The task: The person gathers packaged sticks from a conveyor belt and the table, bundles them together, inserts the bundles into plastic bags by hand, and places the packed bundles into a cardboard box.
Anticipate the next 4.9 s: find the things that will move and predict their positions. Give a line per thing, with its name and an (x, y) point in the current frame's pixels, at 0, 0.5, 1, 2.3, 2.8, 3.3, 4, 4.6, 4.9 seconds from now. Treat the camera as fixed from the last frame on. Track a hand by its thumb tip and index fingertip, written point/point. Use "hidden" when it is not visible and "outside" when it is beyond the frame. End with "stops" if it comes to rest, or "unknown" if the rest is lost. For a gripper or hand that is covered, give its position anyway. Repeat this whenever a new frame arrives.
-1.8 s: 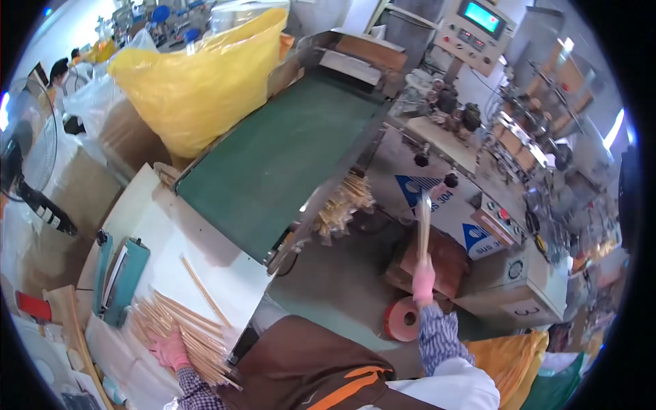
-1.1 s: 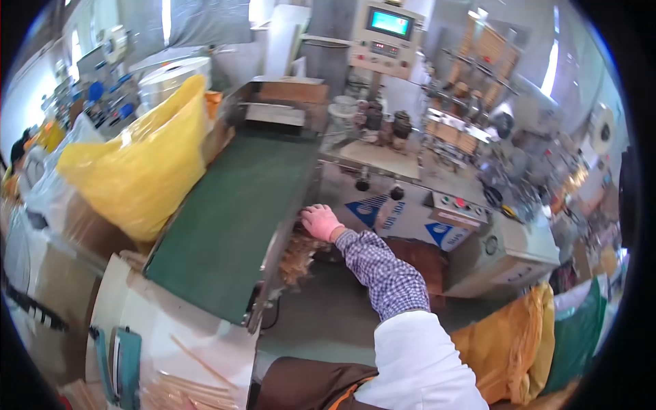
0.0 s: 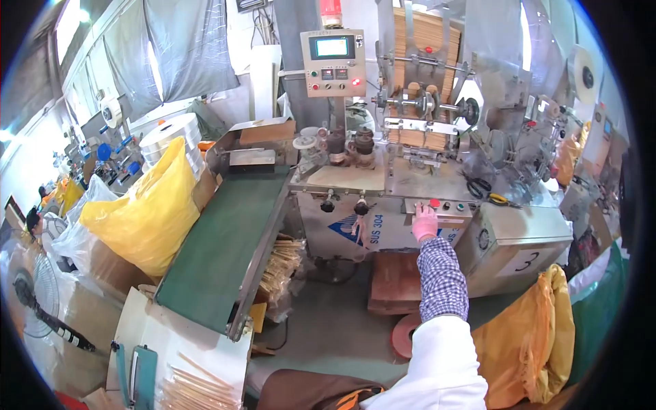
bundle of wrapped wooden sticks: (197, 393) (197, 393) (197, 393) (197, 393) (197, 393) (201, 399) outside outside outside

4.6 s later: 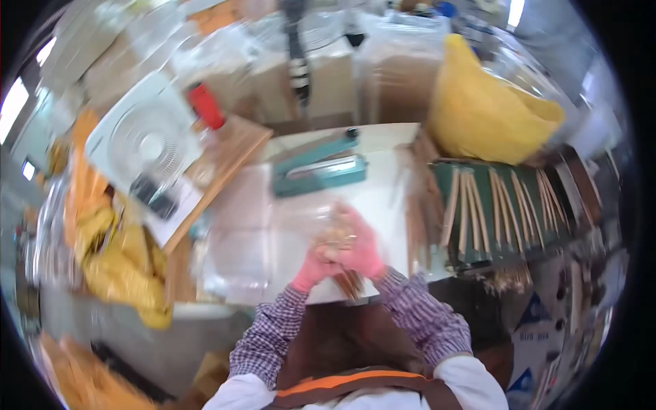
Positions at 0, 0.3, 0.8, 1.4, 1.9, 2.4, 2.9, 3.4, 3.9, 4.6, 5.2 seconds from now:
bundle of wrapped wooden sticks: (341, 251) (352, 340) (349, 335) (358, 335) (354, 321) (299, 254) (310, 242) stops
clear plastic bag: hidden (224, 278) (231, 268) (247, 275) (332, 326) (288, 269) (309, 249) stops
open cardboard box: hidden (240, 381) (240, 381) (240, 381) (240, 381) (240, 381) (237, 365) hidden hidden hidden (225, 351)
bundle of wrapped wooden sticks: hidden (418, 230) (418, 230) (418, 230) (418, 230) (418, 230) (418, 230) (418, 230) (359, 231) (353, 249) (369, 243)
left hand: (346, 269)/(347, 245) (341, 332)/(353, 316) (235, 267)/(232, 266) (273, 276)/(276, 276) (359, 362)/(360, 355) (291, 318)/(283, 311) (262, 346)/(261, 348) (331, 264)/(326, 248) (316, 255)/(297, 234) (349, 243)/(334, 230) (362, 223)/(346, 212)
right hand: (324, 250)/(336, 211) (328, 302)/(332, 270) (335, 297)/(331, 300) (344, 288)/(339, 288) (338, 314)/(331, 303) (377, 324)/(361, 335) (431, 331)/(418, 329) (392, 272)/(400, 253) (363, 241)/(376, 226) (498, 215)/(503, 210) (391, 212)/(410, 205)

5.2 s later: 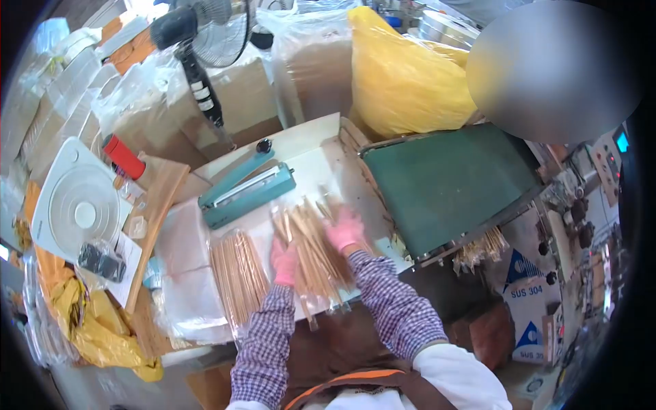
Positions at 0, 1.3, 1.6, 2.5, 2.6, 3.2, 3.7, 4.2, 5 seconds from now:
bundle of wrapped wooden sticks: (240, 279) (240, 279) (240, 279) (256, 333) (259, 341) (251, 279) (269, 229) (265, 243) (202, 403)
clear plastic bag: (241, 287) (241, 287) (231, 296) (279, 342) (251, 344) (237, 265) (262, 224) (258, 243) (199, 403)
bundle of wrapped wooden sticks: (313, 254) (328, 356) (304, 365) hidden hidden hidden hidden hidden hidden
teal heat sealer lever with black knob: (236, 176) (236, 176) (236, 176) (236, 176) (236, 176) (236, 176) (234, 179) (246, 189) (240, 185)
left hand: (296, 238)/(278, 230) (313, 360)/(303, 343) (243, 327)/(238, 315) (263, 345)/(262, 332) (223, 337)/(223, 322) (231, 274)/(232, 260) (238, 205)/(244, 207) (246, 263)/(261, 260) (199, 409)/(208, 401)
right hand: (325, 218)/(345, 204) (281, 326)/(286, 333) (256, 343)/(255, 346) (285, 376)/(265, 345) (260, 381)/(225, 348) (218, 205)/(216, 198) (251, 144)/(254, 142) (275, 165)/(278, 162) (317, 341)/(312, 344)

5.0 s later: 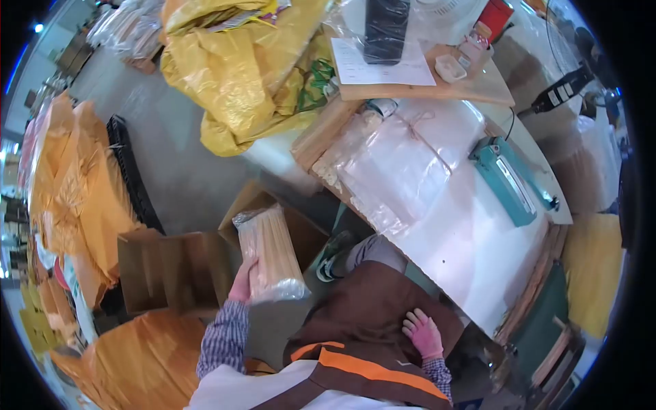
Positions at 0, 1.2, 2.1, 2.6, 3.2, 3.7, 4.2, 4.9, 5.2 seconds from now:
bundle of wrapped wooden sticks: hidden (559, 348) (545, 297) (497, 279) (520, 301) (447, 335) (440, 337) (434, 340) (427, 323)
clear plastic bag: hidden hidden hidden hidden hidden (444, 203) (413, 193) (491, 281) (439, 332)
left hand: (261, 257)/(275, 255) (535, 290)/(549, 281) (499, 217)/(495, 203) (513, 272)/(508, 249) (493, 326)/(524, 289) (450, 334)/(463, 319) (401, 198)/(403, 193) (485, 303)/(491, 300) (406, 366)/(412, 361)
right hand: (431, 319)/(417, 311) (549, 364)/(552, 362) (545, 305)/(550, 307) (512, 275)/(512, 274) (508, 325)/(540, 293) (481, 302)/(483, 279) (469, 295)/(459, 293) (473, 299)/(471, 280) (426, 349)/(416, 330)

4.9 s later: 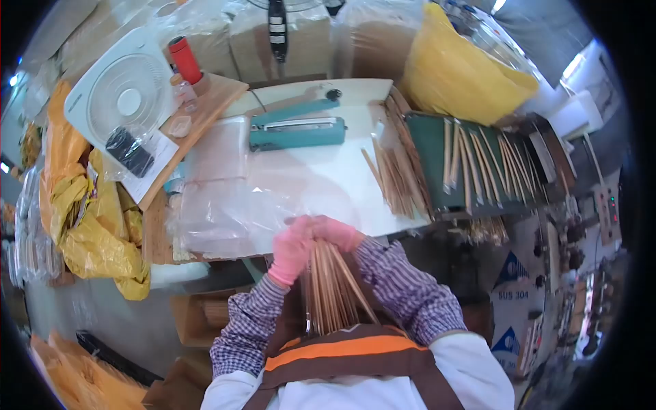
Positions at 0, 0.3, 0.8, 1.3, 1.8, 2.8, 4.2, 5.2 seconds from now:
bundle of wrapped wooden sticks: (331, 284) (326, 277) (299, 195) (279, 195) stops
clear plastic bag: (264, 217) (330, 274) (304, 200) (280, 200) stops
small bunch of wrapped sticks: hidden hidden hidden hidden (511, 230) (468, 236) (350, 197) hidden
left hand: (307, 228)/(310, 221) (342, 319)/(342, 312) (328, 249)/(321, 242) (347, 194)/(348, 181) (354, 233)/(355, 229) (461, 253)/(461, 250) (343, 181)/(336, 169) (343, 186)/(332, 171)
right hand: (303, 234)/(290, 224) (341, 295)/(324, 290) (390, 257)/(370, 251) (516, 221)/(517, 223) (518, 236)/(517, 246) (459, 283)/(451, 283) (470, 167)/(473, 164) (490, 178)/(493, 173)

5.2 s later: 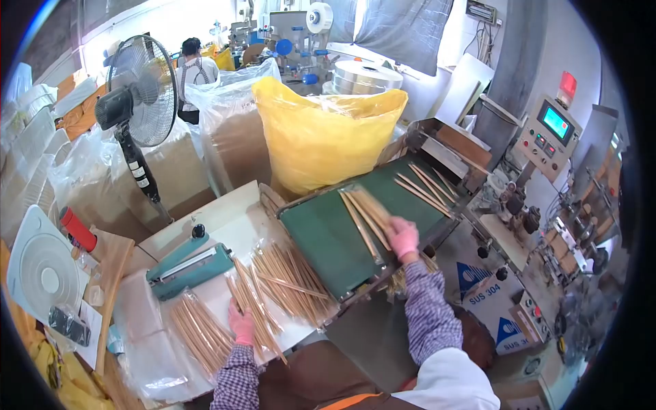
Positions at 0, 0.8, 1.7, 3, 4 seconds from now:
bundle of wrapped wooden sticks: (287, 285) (250, 309) (257, 317) (240, 332) outside
left hand: (248, 308)/(232, 298) (247, 320)/(234, 309) (238, 334)/(223, 325) (258, 363)/(221, 331) (204, 382)/(200, 375)
right hand: (388, 228)/(390, 221) (257, 325)/(267, 304) (409, 194)/(422, 193) (240, 371)/(232, 328) (208, 385)/(213, 391)

